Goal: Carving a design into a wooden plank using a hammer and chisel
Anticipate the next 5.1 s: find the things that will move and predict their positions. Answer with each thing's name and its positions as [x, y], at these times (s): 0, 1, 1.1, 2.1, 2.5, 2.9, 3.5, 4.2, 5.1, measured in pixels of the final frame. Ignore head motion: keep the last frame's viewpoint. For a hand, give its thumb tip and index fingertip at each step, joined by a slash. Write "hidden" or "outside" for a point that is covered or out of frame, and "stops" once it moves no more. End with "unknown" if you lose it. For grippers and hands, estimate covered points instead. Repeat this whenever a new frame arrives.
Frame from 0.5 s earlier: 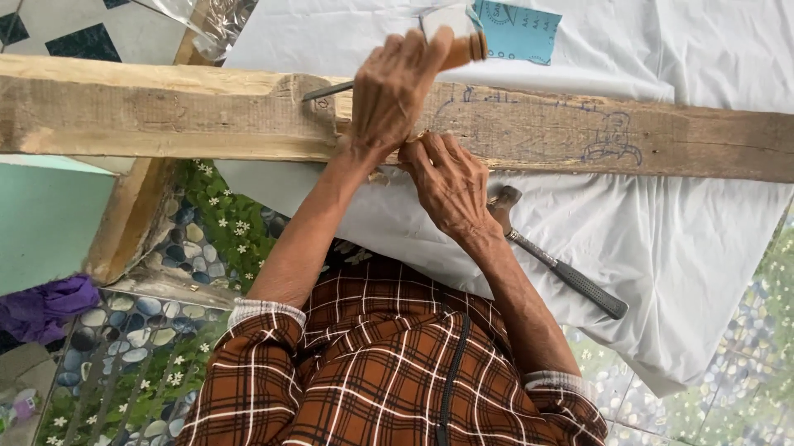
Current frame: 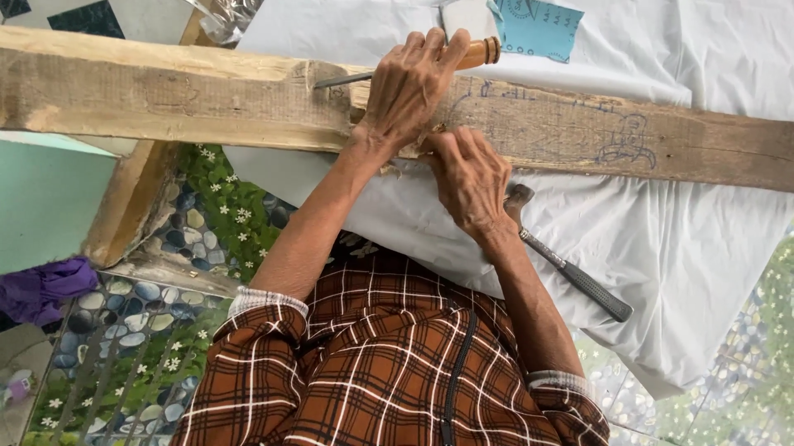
wood-handled chisel: [412, 66] [338, 77] [343, 75] [324, 129] [314, 140] [321, 146] [308, 156] [307, 159] [336, 153]
claw hammer with black grip: [553, 259] [553, 259] [553, 259] [553, 259] [546, 268] [484, 185] [317, 101] [299, 104] [384, 106]
left hand: [440, 54]/[457, 36] [315, 59]/[333, 60] [322, 58]/[333, 51] [325, 131]/[306, 109] [315, 139]/[296, 122] [314, 152]/[320, 128] [338, 164]/[309, 193] [339, 169]/[311, 197] [343, 163]/[343, 164]
right hand: [428, 146]/[431, 145] [535, 216]/[534, 215] [533, 218]/[533, 216] [538, 252]/[551, 238] [533, 265]/[542, 254] [457, 182]/[444, 171] [237, 129]/[224, 114] [244, 113]/[218, 95] [317, 102]/[313, 117]

